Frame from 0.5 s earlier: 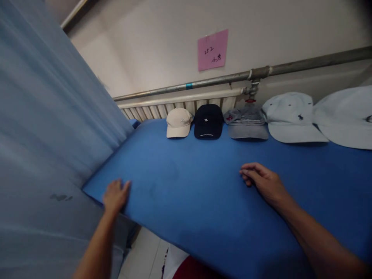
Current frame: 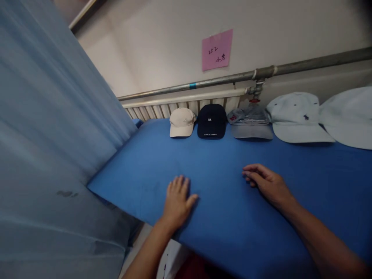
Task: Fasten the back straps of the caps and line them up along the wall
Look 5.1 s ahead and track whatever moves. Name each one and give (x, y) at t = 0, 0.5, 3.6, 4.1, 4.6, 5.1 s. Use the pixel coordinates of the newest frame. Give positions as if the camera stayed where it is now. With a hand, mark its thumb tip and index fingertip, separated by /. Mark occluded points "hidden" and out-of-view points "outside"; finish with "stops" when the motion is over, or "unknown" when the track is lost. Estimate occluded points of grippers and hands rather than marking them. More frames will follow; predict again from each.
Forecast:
left hand: (191, 193)/(185, 178) (108, 187)/(111, 186) unknown
right hand: (244, 171)/(242, 170) (244, 174)/(243, 173) (247, 178)/(242, 177) (247, 178)/(242, 176) (262, 166)/(259, 159) (275, 150)/(289, 135)

